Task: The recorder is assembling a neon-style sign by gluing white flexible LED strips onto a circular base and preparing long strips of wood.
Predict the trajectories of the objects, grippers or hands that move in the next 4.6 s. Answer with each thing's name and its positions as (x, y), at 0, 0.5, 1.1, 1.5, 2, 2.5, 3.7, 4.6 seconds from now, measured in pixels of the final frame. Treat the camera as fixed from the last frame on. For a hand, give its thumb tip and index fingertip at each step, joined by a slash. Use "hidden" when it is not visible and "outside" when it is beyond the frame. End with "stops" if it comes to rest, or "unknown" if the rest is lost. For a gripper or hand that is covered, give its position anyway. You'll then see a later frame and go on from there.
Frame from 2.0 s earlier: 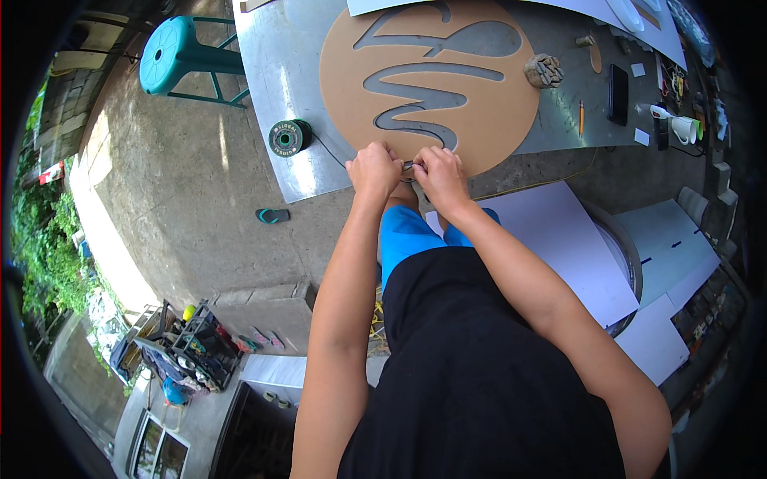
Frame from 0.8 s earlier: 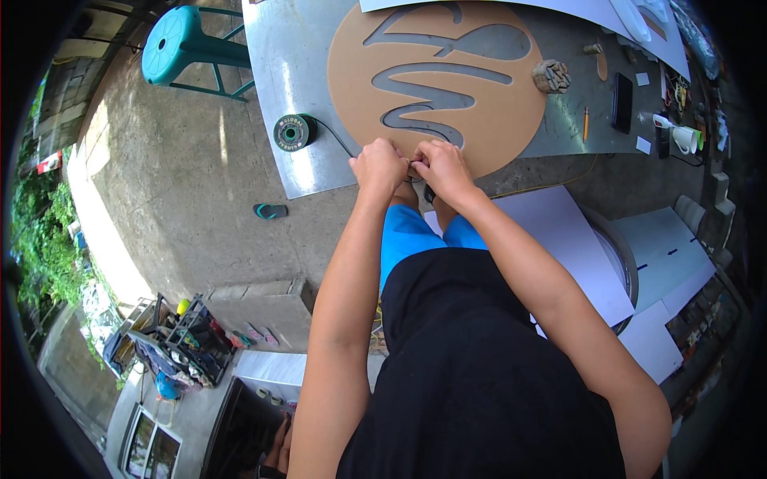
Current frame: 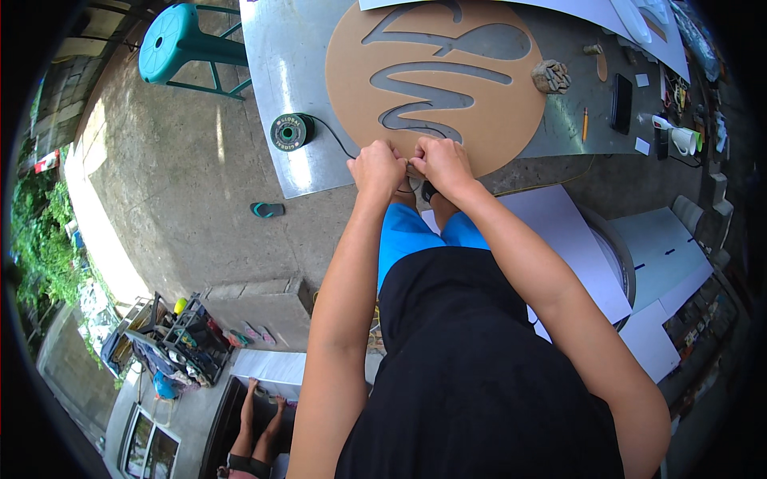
left hand: (399, 162)/(393, 160) (403, 179)/(396, 172) (406, 174)/(400, 174) (407, 171)/(402, 171) (412, 168)/(406, 170) (418, 176)/(402, 173) (417, 170)/(412, 171) (410, 164)/(408, 168)

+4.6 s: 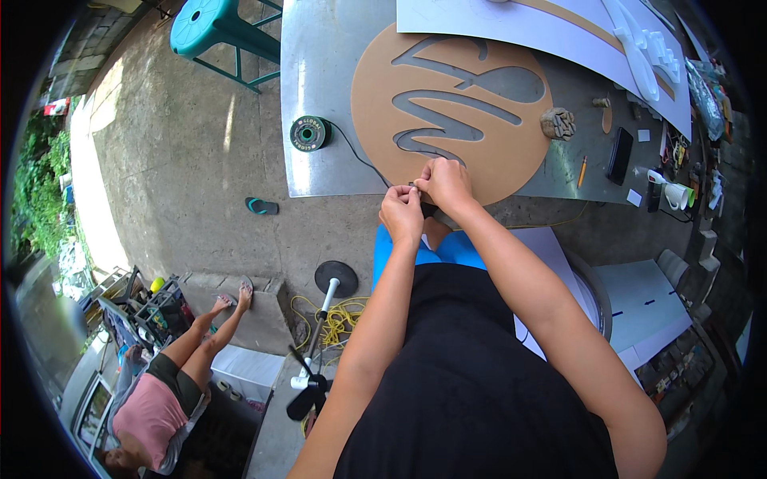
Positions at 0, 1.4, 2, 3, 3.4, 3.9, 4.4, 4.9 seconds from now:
left hand: (413, 188)/(411, 192) (413, 179)/(400, 185) (411, 186)/(402, 191) (406, 185)/(398, 183) stops
right hand: (420, 184)/(427, 180) (419, 176)/(428, 173) (421, 183)/(430, 179) (420, 184)/(426, 180) (419, 189)/(425, 184) (419, 210)/(422, 192) (429, 192)/(431, 188) (426, 197)/(423, 191)

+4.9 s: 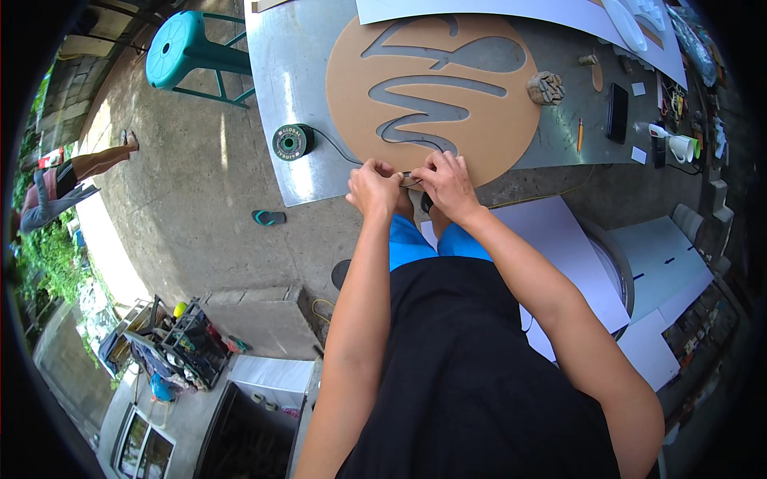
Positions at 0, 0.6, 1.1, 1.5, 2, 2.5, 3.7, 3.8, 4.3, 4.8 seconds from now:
thin black wire: (406, 175) (407, 176) (409, 174) (411, 175) (414, 174) (418, 174) (436, 160) (438, 160) (416, 116) (413, 115)
left hand: (396, 177)/(386, 173) (405, 196)/(401, 178) (400, 194)/(406, 175) (400, 187)/(405, 171) (396, 188)/(403, 174) (401, 186)/(406, 175) (443, 139)/(443, 138) (445, 144)/(445, 142) (418, 154)/(423, 149) (390, 196)/(401, 180)
right hand: (421, 182)/(417, 177) (420, 195)/(413, 179) (418, 193)/(413, 178) (418, 183)/(419, 177) (418, 204)/(413, 187) (425, 198)/(415, 177) (420, 199)/(410, 179) stops

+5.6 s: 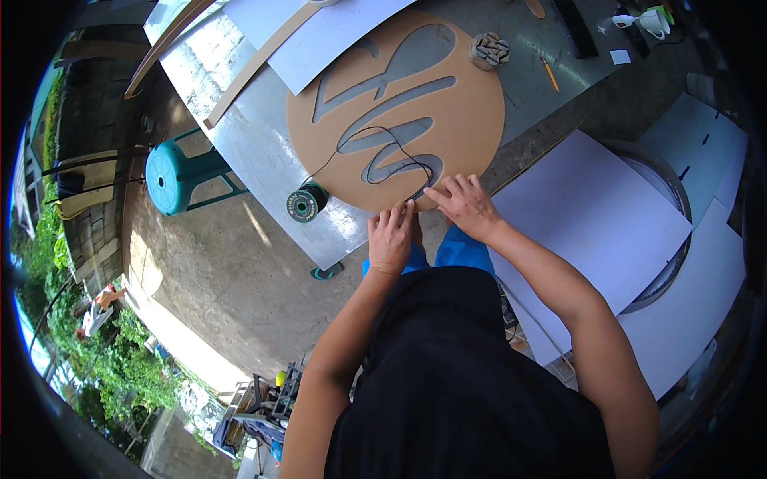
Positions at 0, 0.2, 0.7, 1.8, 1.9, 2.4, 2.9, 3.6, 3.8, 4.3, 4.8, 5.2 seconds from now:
thin black wire: (394, 140) (396, 141) (397, 141) (399, 144) (399, 143) (398, 143) (374, 146) stops
left hand: (406, 225)/(408, 200) (405, 225)/(409, 200) (404, 226)/(409, 201) (398, 226)/(406, 202) (398, 226)/(407, 201) (398, 226)/(406, 202) (420, 170)/(427, 156) (431, 173)/(436, 165) (432, 173)/(437, 163) (434, 168)/(432, 155) (432, 162)/(430, 155) (436, 160)/(431, 154)
right hand: (441, 207)/(429, 188) (443, 204)/(432, 186) (446, 203)/(433, 187) (443, 203)/(433, 184) (444, 203)/(434, 184) (443, 202)/(433, 183) (445, 202)/(435, 184) (446, 207)/(436, 188) (446, 207)/(436, 187) (445, 203)/(436, 183) (442, 206)/(435, 183) (439, 170)/(447, 166)

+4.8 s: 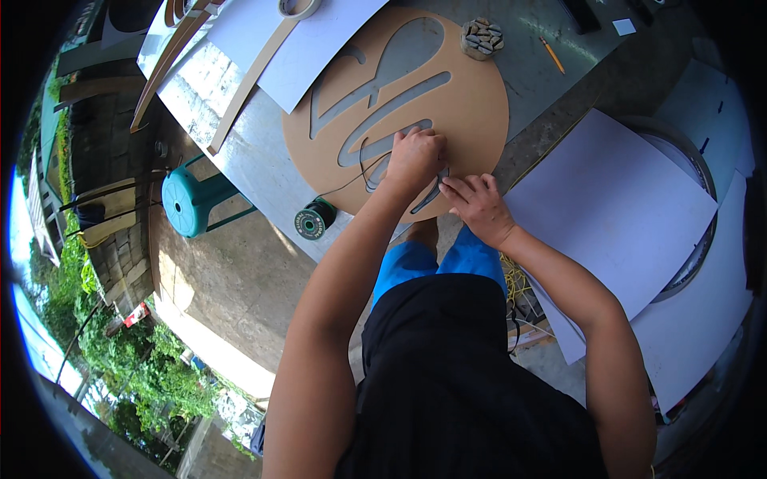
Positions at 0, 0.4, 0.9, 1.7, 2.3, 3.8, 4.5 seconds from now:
thin black wire: (379, 159) (380, 159) (437, 160) (444, 160) (433, 160) (435, 163) (426, 165)
left hand: (440, 163)/(437, 156) (445, 161)/(439, 155) (424, 162)/(419, 159) (435, 160)/(426, 154) (417, 169)/(409, 165) (427, 164)/(417, 165) (416, 171)/(410, 169)
right hand: (455, 209)/(445, 186) (449, 171)/(456, 166) (450, 170)/(456, 166) (452, 170)/(457, 165) (450, 159)/(454, 157) (443, 161)/(453, 162) (440, 162)/(451, 161)

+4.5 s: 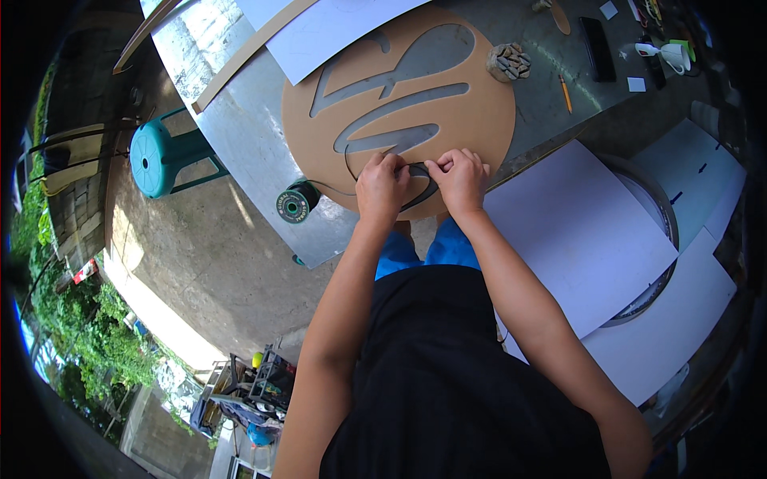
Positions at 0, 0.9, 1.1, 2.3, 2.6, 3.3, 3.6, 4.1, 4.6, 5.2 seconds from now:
thin black wire: (416, 165) (417, 164) (417, 164) (373, 175) (365, 163) (352, 148) (358, 149) (361, 169) (459, 176) (521, 166)
left hand: (406, 169)/(399, 166) (407, 165)/(400, 161) (407, 166)/(399, 161) (375, 177)/(365, 174) (365, 169)/(358, 168) (346, 146)/(343, 147) (345, 145)/(344, 144) (292, 156)/(293, 158) (308, 161)/(307, 162) (339, 152)/(335, 152)
right hand: (429, 165)/(441, 166) (428, 165)/(439, 167) (427, 165)/(439, 166) (384, 177)/(384, 168) (372, 166)/(374, 158) (358, 158)/(354, 145) (363, 155)/(359, 138) (458, 207)/(453, 196) (642, 227)/(639, 223) (666, 212)/(663, 210)

